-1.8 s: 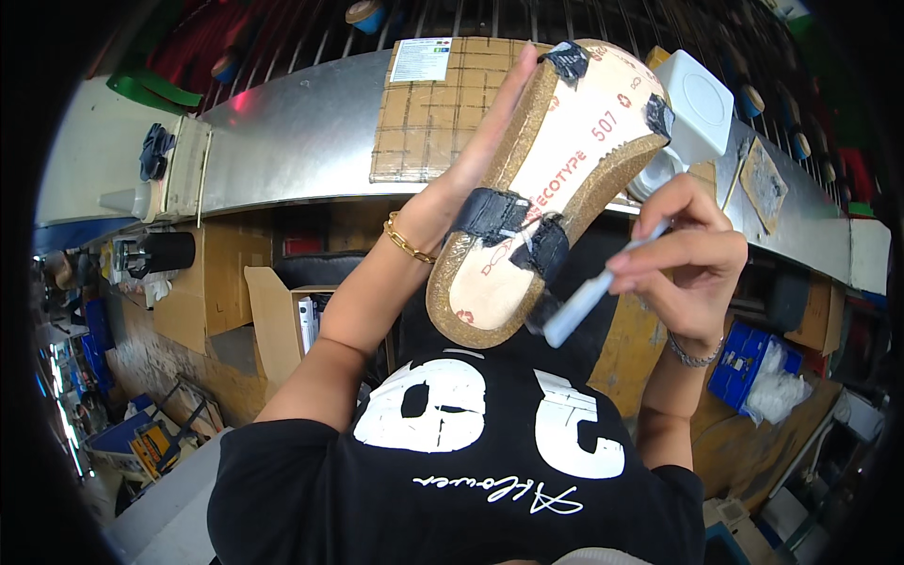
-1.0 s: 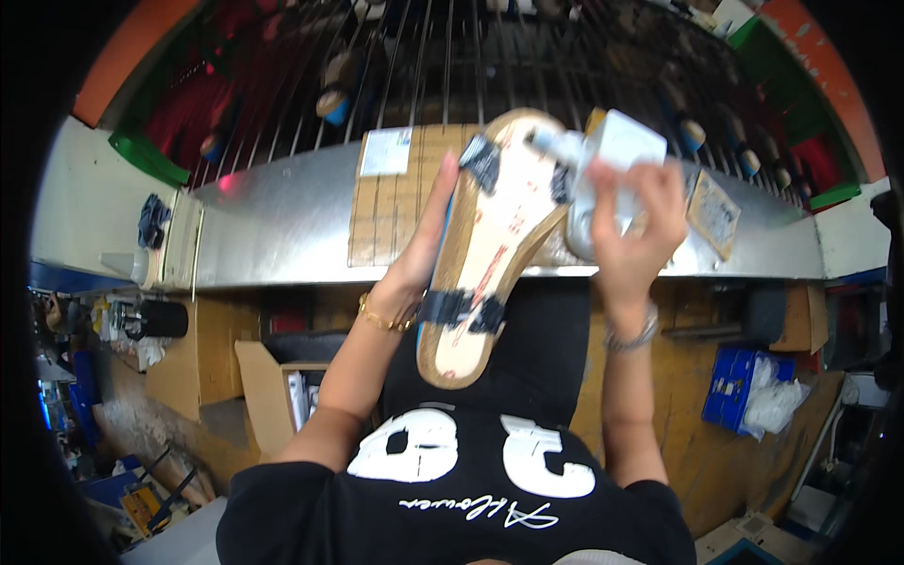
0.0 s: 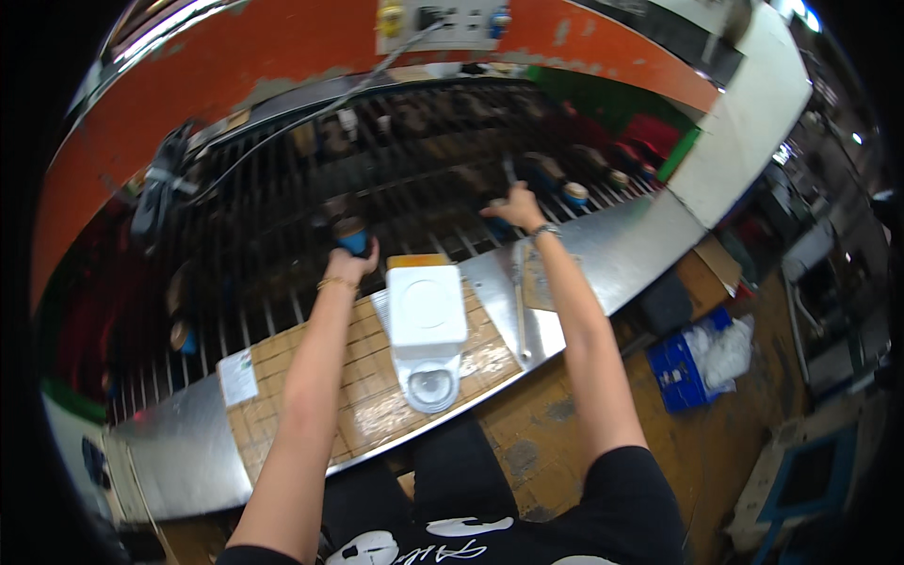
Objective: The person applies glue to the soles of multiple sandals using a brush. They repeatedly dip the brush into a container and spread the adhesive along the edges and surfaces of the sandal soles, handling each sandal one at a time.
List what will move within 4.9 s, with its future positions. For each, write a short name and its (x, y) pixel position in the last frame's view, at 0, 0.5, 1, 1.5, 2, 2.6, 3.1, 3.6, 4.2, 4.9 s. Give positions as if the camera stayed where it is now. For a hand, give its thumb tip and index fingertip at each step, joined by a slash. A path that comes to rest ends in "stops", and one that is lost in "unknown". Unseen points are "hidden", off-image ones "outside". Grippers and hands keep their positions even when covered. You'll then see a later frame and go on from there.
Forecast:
pale blue glue brush: (510, 175) (576, 175) (683, 320) (463, 377) (458, 381) (465, 358) (396, 408) (424, 427) (428, 494) (387, 443)
cork sandal on blue last: (487, 206) (512, 205) (501, 365) (227, 473) (248, 482) (371, 464) (383, 472) (390, 475) (377, 484) (352, 475)
left hand: (341, 244)/(358, 240) (242, 269)/(283, 258) (483, 461)/(499, 373) (230, 553)/(178, 415) (281, 478)/(207, 431) (373, 445)/(308, 420) (378, 462)/(319, 441) (375, 465)/(327, 440) (369, 467)/(319, 454) (330, 458)/(284, 447)
right hand: (485, 209)/(516, 192) (537, 187)/(561, 188) (636, 378)/(649, 363) (481, 379)/(478, 366) (475, 383)/(475, 375) (486, 371)/(482, 357) (427, 409)/(416, 400) (452, 422)/(432, 412) (440, 469)/(417, 452) (413, 452)/(398, 447)

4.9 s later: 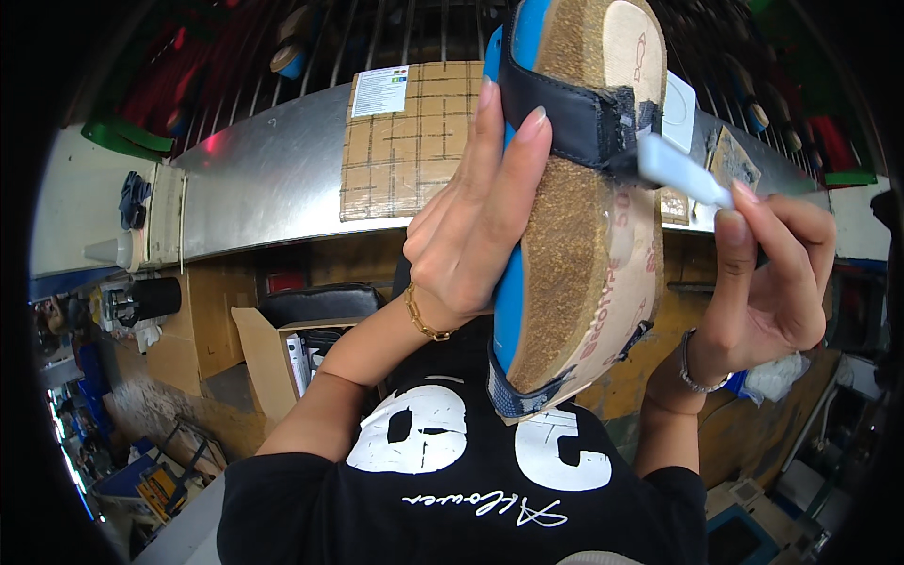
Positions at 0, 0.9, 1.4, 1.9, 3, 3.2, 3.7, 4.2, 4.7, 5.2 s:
pale blue glue brush: (689, 175) (641, 294) (625, 334) (636, 364) (617, 326) (621, 232) (566, 327) (533, 354) (564, 369) (588, 341)
cork sandal on blue last: (579, 205) (561, 215) (567, 212) (566, 223) (545, 204) (540, 200) (534, 176) (508, 197) (494, 233) (472, 248)
left hand: (543, 174)/(536, 108) (548, 152)/(514, 69) (554, 150)/(505, 59) (561, 165)/(498, 70) (494, 121)/(473, 45) (493, 123)/(464, 41) (480, 118)/(437, 35) (478, 146)/(456, 60) (510, 176)/(489, 94) (489, 164)/(484, 106)
right hand: (699, 206)/(730, 181) (653, 299)/(681, 265) (624, 330)/(656, 312) (671, 322)/(676, 273) (629, 318)/(655, 268) (636, 261)/(668, 215) (603, 322)/(605, 318) (567, 344)/(565, 329) (579, 350)/(582, 325) (592, 322)/(605, 301)

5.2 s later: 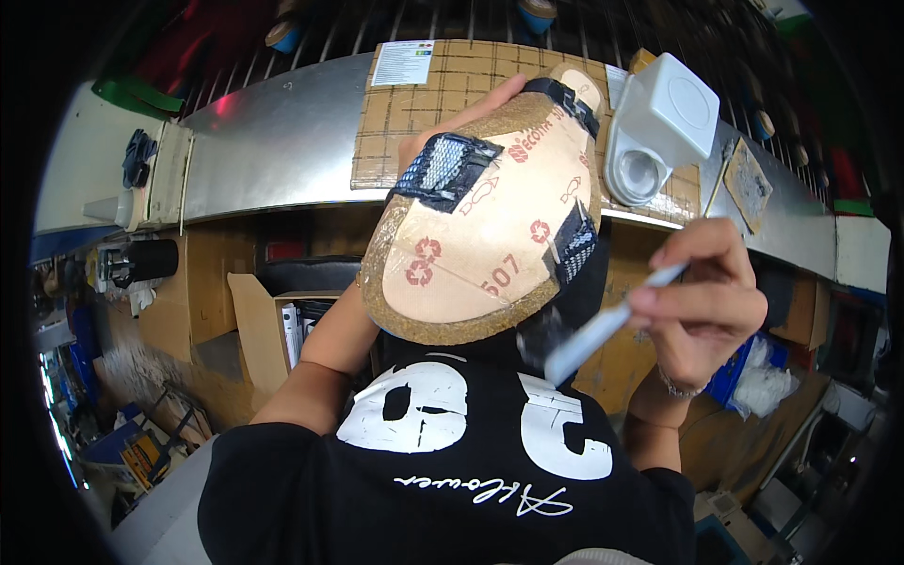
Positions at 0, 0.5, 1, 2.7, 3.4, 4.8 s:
pale blue glue brush: (605, 328) (675, 190) (658, 195) (644, 195) (657, 184) (603, 309)
cork sandal on blue last: (487, 226) (466, 130) (444, 163) (576, 194) (587, 205) (534, 198)
left hand: (514, 142)/(512, 85) (340, 110)/(412, 81) (366, 82)/(501, 89) (428, 59)/(614, 88) (484, 41)/(639, 99) (387, 45)/(564, 53)
right hand: (608, 309)/(628, 287) (690, 203)/(694, 195) (670, 201)/(664, 207) (679, 202)/(694, 179) (693, 198)/(709, 172) (641, 324)/(654, 273)

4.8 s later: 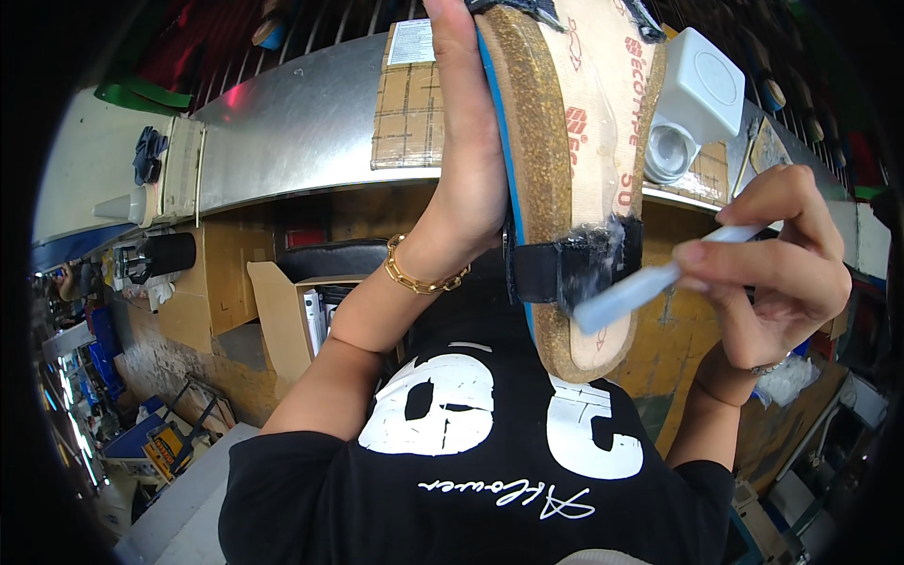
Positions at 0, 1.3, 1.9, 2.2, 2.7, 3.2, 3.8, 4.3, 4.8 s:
pale blue glue brush: (643, 287) (620, 279) (610, 283) (614, 309) (632, 302) (623, 187) (622, 73) (738, 189) (731, 193)
cork sandal on blue last: (568, 169) (516, 109) (567, 148) (568, 151) (570, 158) (573, 165) (530, 126) outside outside
left hand: (404, 12)/(589, 21) (335, 25)/outside outside/(614, 39) unknown
right hand: (681, 303)/(695, 249) (647, 273)/(660, 245) (634, 285)/(636, 267) (634, 271)/(640, 239) (648, 276)/(654, 248) (663, 186)/(671, 162) (664, 99)/(672, 75) (742, 204)/(743, 196) (729, 208)/(728, 203)

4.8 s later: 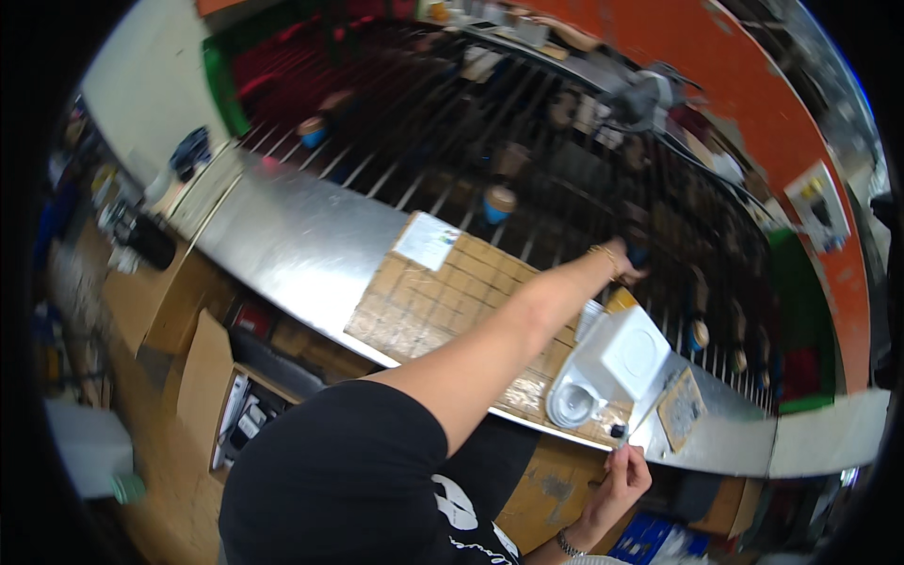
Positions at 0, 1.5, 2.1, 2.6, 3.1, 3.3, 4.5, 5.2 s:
pale blue glue brush: (621, 439) (635, 411) (620, 420) (612, 431) (719, 423) (746, 380) (685, 481) (596, 411)
cork sandal on blue last: (634, 243) hidden (613, 250) stops
cork sandal on blue last: (698, 319) (698, 319) (698, 319) (698, 319) (698, 319) (698, 319) (513, 440) (420, 338)
black plastic case: hidden (237, 385) (275, 229) (335, 232) (339, 242) stops
left hand: (621, 237)/(628, 263) (229, 382)/(231, 398) (244, 239)/(274, 234) (328, 233)/(319, 240) (420, 297)/(420, 285) (480, 362)/(482, 347) (521, 511)/(598, 427) (304, 374)/(300, 251)
right hand: (616, 451)/(617, 447) (632, 427)/(634, 416) (619, 432)/(615, 429) (611, 443)/(611, 434) (701, 421)/(686, 432) (708, 372)/(720, 390) (628, 516)/(638, 494) (597, 425)/(605, 418)

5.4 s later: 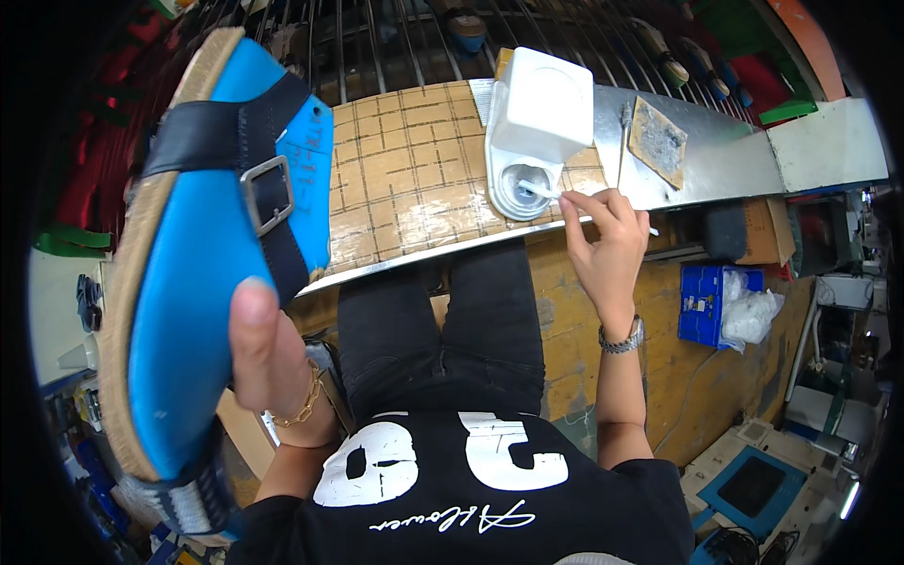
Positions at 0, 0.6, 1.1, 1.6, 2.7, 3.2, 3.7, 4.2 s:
pale blue glue brush: (551, 195) (599, 156) (550, 169) (583, 209) (535, 200) (554, 279) (533, 375) (520, 410)
cork sandal on blue last: (205, 268) (443, 261) (494, 253) (501, 265) (471, 240) (468, 250) (472, 254) (480, 256)
left hand: (247, 292)/(175, 230) (436, 233)/(372, 181) (459, 240)/(409, 191) (456, 270)/(425, 222) (392, 232)/(348, 181) (385, 232)/(308, 185) (395, 197)/(295, 136) (420, 200)/(296, 132)
right hand: (567, 204)/(572, 195) (624, 179)/(633, 158) (595, 185)/(604, 157) (624, 216)/(628, 186) (589, 223)/(595, 189) (587, 282)/(595, 242) (548, 364)/(562, 348) (546, 395)/(548, 363)

